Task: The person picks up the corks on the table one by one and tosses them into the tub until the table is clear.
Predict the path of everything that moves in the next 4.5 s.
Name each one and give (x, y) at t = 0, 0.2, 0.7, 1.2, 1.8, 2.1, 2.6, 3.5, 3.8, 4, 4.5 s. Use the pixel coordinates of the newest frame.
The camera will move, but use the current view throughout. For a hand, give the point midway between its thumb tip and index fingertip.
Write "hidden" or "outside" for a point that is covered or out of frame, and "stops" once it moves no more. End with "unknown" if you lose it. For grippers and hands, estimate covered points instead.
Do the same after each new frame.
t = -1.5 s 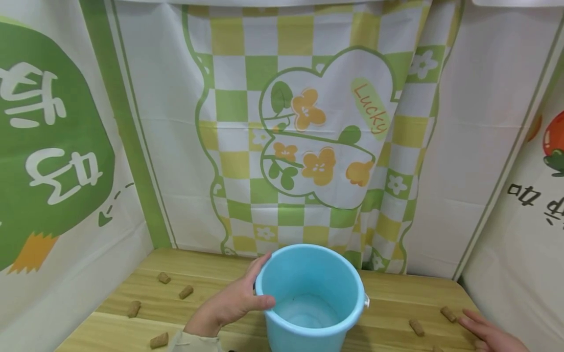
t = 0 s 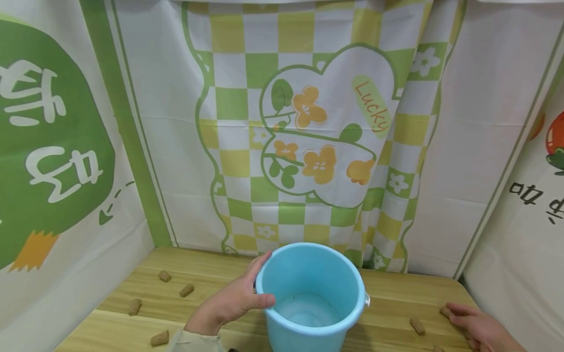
brown cork: (445, 312) (445, 312) (445, 313) (447, 313) (448, 312) (450, 305) (452, 292) (425, 256) (413, 245) (405, 241) (384, 234)

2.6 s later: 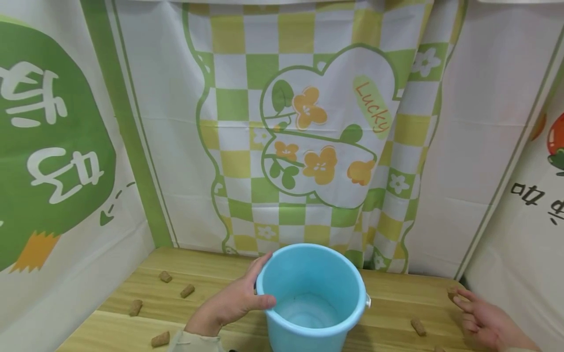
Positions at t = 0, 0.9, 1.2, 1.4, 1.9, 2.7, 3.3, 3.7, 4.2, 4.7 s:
brown cork: (453, 293) (426, 257) (414, 246) (406, 241) (384, 235) (351, 244) (337, 249) (315, 324) hidden hidden
right hand: (442, 286) (414, 252) (404, 243) (397, 240) (373, 233) (342, 241) (328, 247) (328, 238) (340, 238) (371, 232)

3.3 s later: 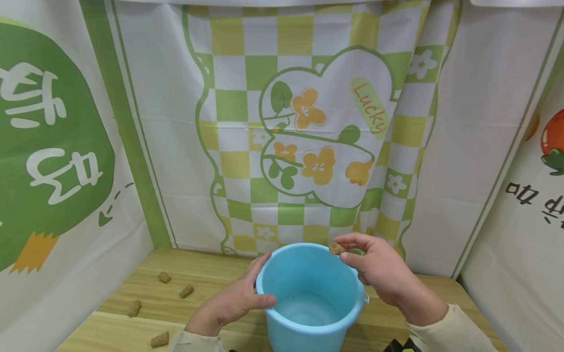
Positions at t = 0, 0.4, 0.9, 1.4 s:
brown cork: (336, 248) (314, 322) hidden hidden
right hand: (327, 246) (326, 237) (339, 237) (369, 231)

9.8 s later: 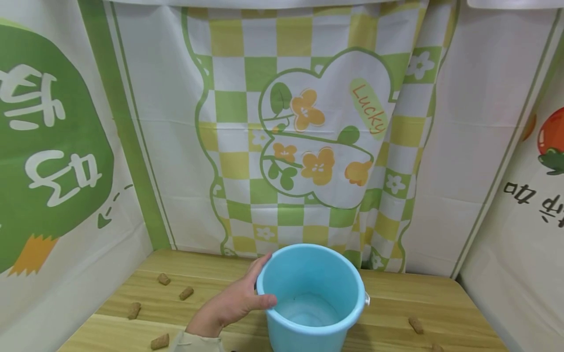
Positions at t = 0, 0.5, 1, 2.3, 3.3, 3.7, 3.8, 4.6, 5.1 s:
brown cork: hidden hidden (440, 310) (398, 258) (350, 230) (342, 232) (340, 233) (285, 312) (285, 312)

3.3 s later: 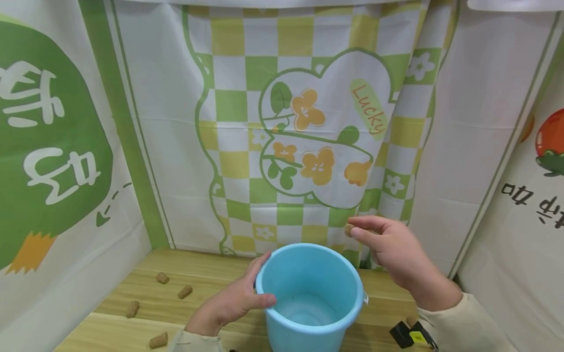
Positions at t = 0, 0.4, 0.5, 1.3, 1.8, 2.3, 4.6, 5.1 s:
brown cork: (349, 230) (341, 232) (339, 233) (285, 313) stops
right hand: (340, 224) (330, 226) (329, 227) (341, 227) (370, 232) (419, 257) unknown

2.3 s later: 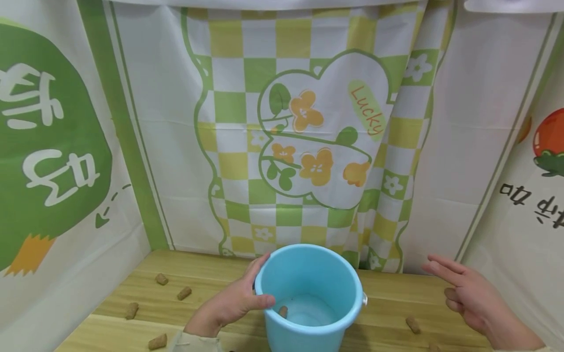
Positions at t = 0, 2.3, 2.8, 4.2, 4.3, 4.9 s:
brown cork: (434, 348) (434, 348) hidden hidden (438, 312) (422, 267)

